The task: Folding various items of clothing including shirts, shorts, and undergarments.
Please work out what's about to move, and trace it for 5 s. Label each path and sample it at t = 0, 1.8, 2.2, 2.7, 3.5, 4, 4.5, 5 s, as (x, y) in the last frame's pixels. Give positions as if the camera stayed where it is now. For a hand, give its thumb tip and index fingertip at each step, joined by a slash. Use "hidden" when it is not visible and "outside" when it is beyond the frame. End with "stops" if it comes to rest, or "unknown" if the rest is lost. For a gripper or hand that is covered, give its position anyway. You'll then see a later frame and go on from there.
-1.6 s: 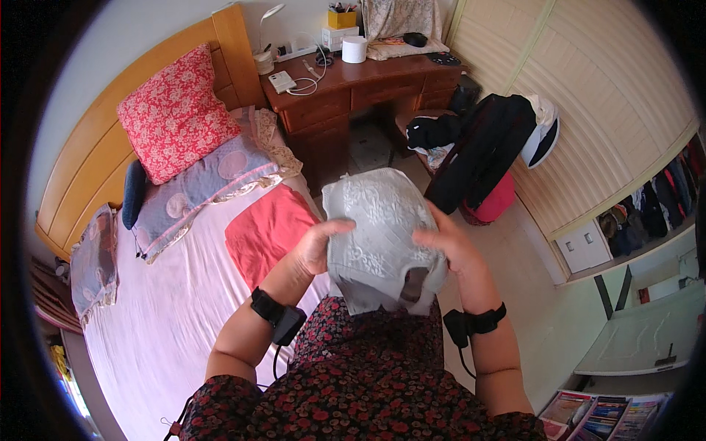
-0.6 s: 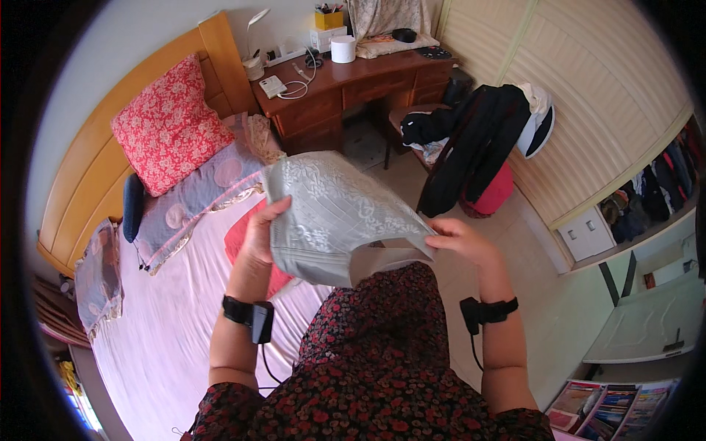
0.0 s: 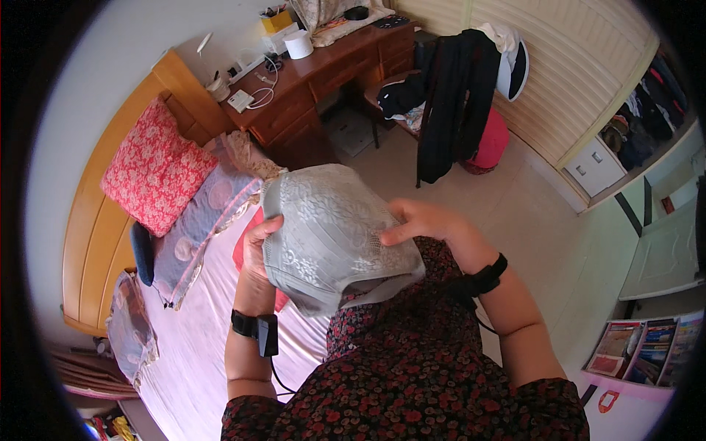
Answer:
gray lace bra: (333, 237) (325, 178) (333, 188) (313, 212) (277, 252) (279, 253) (272, 255) (272, 255)
left hand: (277, 221)/(301, 205) (301, 187)/(322, 173) (311, 207)/(333, 187) (295, 222)/(307, 207) (265, 259)/(269, 253) (263, 246)/(255, 236) (385, 282)/(374, 258) (391, 283)/(379, 259)
right hand: (380, 239)/(364, 228) (373, 189)/(354, 184) (366, 184)/(343, 185) (343, 202)/(330, 214) (391, 198)/(385, 195) (476, 183)/(472, 180) (482, 108)/(481, 105) (505, 43)/(503, 31)

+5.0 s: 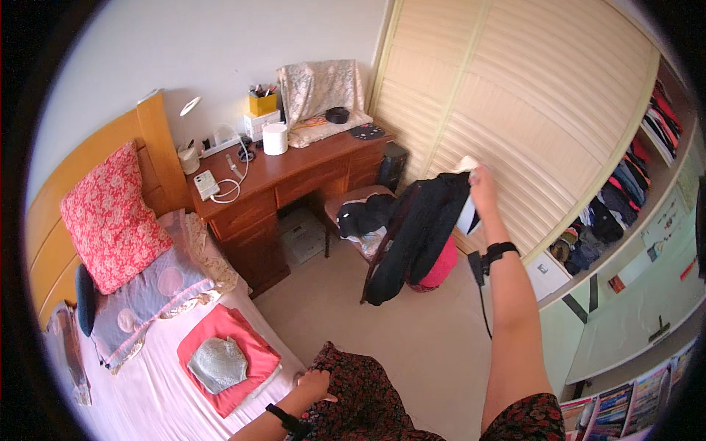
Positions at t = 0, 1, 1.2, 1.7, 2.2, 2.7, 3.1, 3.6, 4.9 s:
black pants: (419, 232) (415, 235) (411, 238) (430, 208) (433, 239) (351, 286) (363, 280) (375, 258) (363, 279)
small cream garment: (468, 165) (364, 247) stops
left hand: (335, 402)/(323, 378) (340, 401)/(327, 380) (340, 399)/(327, 378) (336, 396)/(325, 377) (390, 302)/(370, 245) (380, 204)/(389, 192) (389, 191)/(401, 180) (236, 189)/(246, 188) (263, 264)/(267, 228)
right hand: (476, 179)/(477, 167) (420, 181)/(429, 180) (420, 190)/(427, 181) (481, 138)/(477, 137) (504, 141)/(485, 133) (430, 232)/(406, 229) (440, 225)/(411, 207) (524, 195)/(521, 188) (488, 240)/(490, 222)

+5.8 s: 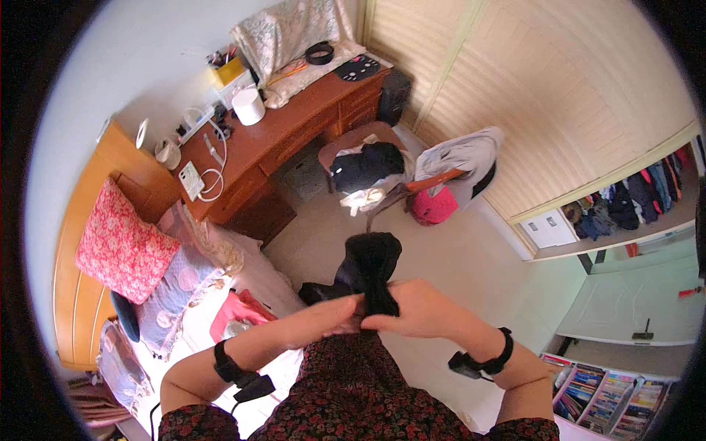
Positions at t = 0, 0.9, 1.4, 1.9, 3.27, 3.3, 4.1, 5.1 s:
black pants: (366, 273) (449, 127) (422, 172) (416, 162) (428, 163) (428, 163) (438, 177) (449, 200)
light gray sun jacket with visor hood: (463, 160) (463, 160) (463, 160) (463, 160) (463, 160) (463, 160) (549, 141) (640, 237)
left hand: (353, 302)/(375, 313) (411, 127)/(406, 95) (338, 196)/(337, 202) (363, 214)/(360, 227) (380, 158)/(381, 167) (383, 159)/(385, 167) (414, 209)/(415, 183) (461, 298)/(471, 259)
right hand: (369, 318)/(390, 313) (508, 76)/(489, 51) (451, 162)/(454, 163) (460, 171)/(460, 170) (453, 156)/(455, 152) (452, 152)/(454, 148) (640, 166)/(635, 156) unknown

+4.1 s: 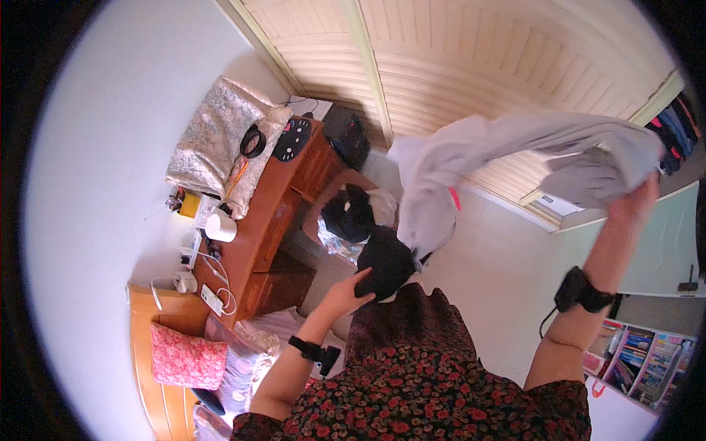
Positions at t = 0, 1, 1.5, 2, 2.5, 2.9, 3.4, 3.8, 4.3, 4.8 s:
black pants: (384, 262) (385, 304) stops
light gray sun jacket with visor hood: (513, 149) (628, 337) (575, 353) (540, 380) (586, 392) (578, 386) (610, 369) hidden (641, 397) (563, 291)
left hand: (373, 297)/(370, 267) (433, 365)/(442, 325) (449, 357)/(463, 333) (572, 359)/(576, 343) (591, 428)/(592, 365) outside/(624, 384) unknown

